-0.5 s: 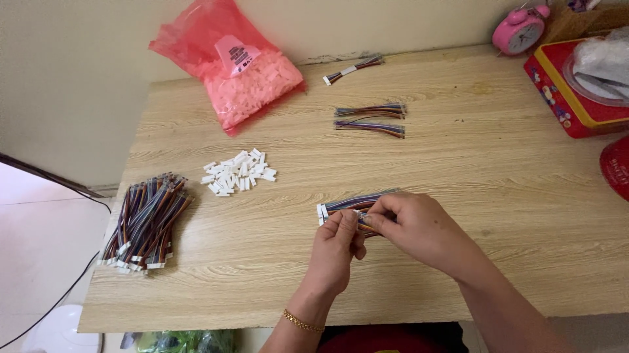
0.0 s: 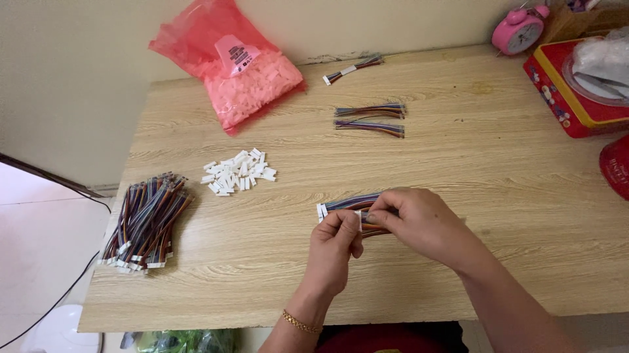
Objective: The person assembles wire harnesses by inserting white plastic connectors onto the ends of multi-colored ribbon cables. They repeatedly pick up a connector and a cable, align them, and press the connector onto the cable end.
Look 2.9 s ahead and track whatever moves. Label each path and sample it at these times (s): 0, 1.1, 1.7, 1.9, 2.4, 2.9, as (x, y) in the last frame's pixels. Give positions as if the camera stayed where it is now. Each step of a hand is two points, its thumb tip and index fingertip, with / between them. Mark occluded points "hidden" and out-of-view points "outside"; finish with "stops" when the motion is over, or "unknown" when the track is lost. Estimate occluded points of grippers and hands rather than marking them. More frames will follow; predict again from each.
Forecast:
multi-colored ribbon cable with white connector: (371, 222) (366, 224) (367, 227) (370, 231) (359, 213) (360, 204)
left hand: (350, 214)/(357, 225) (350, 217)/(358, 221) (354, 221)/(360, 225) (348, 220)/(355, 225) (341, 211)/(347, 213) (305, 218)/(302, 201)
right hand: (366, 216)/(377, 220) (366, 221)/(374, 222) (366, 224)/(373, 223) (363, 226)/(370, 229) (356, 217)/(364, 220) (439, 213)/(438, 198)

